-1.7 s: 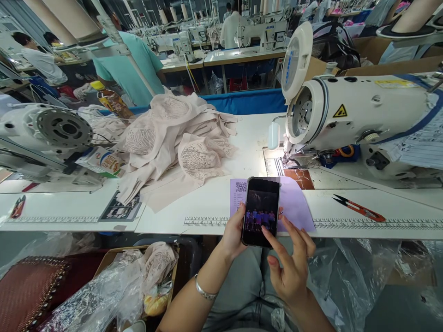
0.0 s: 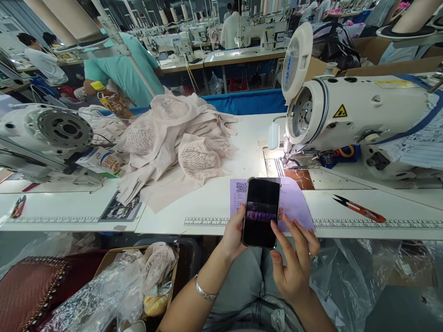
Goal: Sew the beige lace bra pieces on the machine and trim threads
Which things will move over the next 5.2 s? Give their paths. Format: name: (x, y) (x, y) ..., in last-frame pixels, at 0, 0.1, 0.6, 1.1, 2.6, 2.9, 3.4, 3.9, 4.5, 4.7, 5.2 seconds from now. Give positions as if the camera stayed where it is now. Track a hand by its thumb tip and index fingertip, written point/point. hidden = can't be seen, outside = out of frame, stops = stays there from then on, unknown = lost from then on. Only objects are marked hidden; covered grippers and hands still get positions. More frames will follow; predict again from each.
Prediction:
left hand: (247, 200)/(274, 205) (247, 200)/(273, 205) (250, 204)/(271, 206) (252, 206)/(269, 210) (248, 203)/(265, 204) (249, 202)/(266, 202) (248, 201)/(266, 200) (249, 203)/(264, 202) (249, 202)/(267, 203) (248, 202)/(268, 204) (248, 202)/(270, 204)
right hand: (275, 250)/(272, 222) (276, 249)/(272, 221) (277, 238)/(274, 207) (272, 227)/(272, 196) (278, 242)/(283, 211) (279, 240)/(283, 211) (279, 241)/(280, 211) (268, 224)/(265, 189) (271, 238)/(280, 214) (271, 240)/(282, 217) (269, 238)/(278, 215)

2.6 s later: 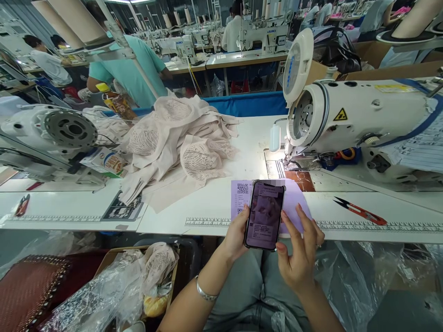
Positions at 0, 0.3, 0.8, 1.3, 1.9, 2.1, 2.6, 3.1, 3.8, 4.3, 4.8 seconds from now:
right hand: (279, 243)/(284, 212) (280, 241)/(283, 212) (280, 242)/(281, 212) (269, 225)/(266, 190) (272, 240)/(281, 216) (271, 241)/(283, 218) (270, 239)/(279, 217) (272, 237)/(282, 210) (279, 240)/(289, 210) (279, 241)/(283, 213) (282, 243)/(281, 215)

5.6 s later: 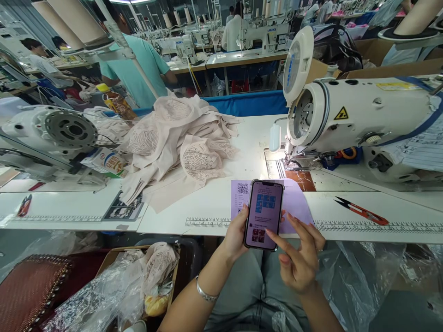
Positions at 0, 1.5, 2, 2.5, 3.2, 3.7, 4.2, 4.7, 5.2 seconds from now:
right hand: (285, 255)/(268, 228) (282, 256)/(272, 224) (284, 258)/(277, 221) (284, 256)/(274, 221) (285, 258)/(274, 224) (286, 258)/(275, 226) (284, 254)/(277, 221) (286, 254)/(271, 223) (286, 257)/(270, 226)

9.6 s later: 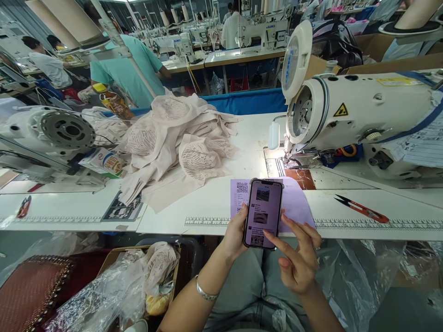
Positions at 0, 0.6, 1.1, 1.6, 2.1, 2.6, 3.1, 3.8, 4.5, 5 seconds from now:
right hand: (285, 260)/(265, 232) (284, 259)/(269, 227) (285, 259)/(269, 228) (285, 259)/(270, 228) (285, 258)/(268, 230) (284, 254)/(272, 224) (284, 254)/(272, 223) (283, 246)/(280, 214) (278, 250)/(270, 217) (287, 252)/(277, 220)

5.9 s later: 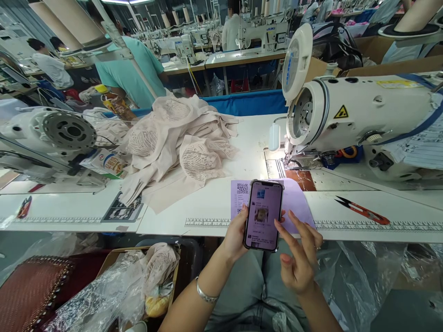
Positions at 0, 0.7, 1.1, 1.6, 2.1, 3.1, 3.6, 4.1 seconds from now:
right hand: (285, 256)/(280, 223) (284, 263)/(264, 237) (285, 256)/(270, 225) (285, 263)/(265, 236) (285, 257)/(276, 223) (285, 257)/(275, 224) (286, 263)/(265, 235) (284, 258)/(272, 225)

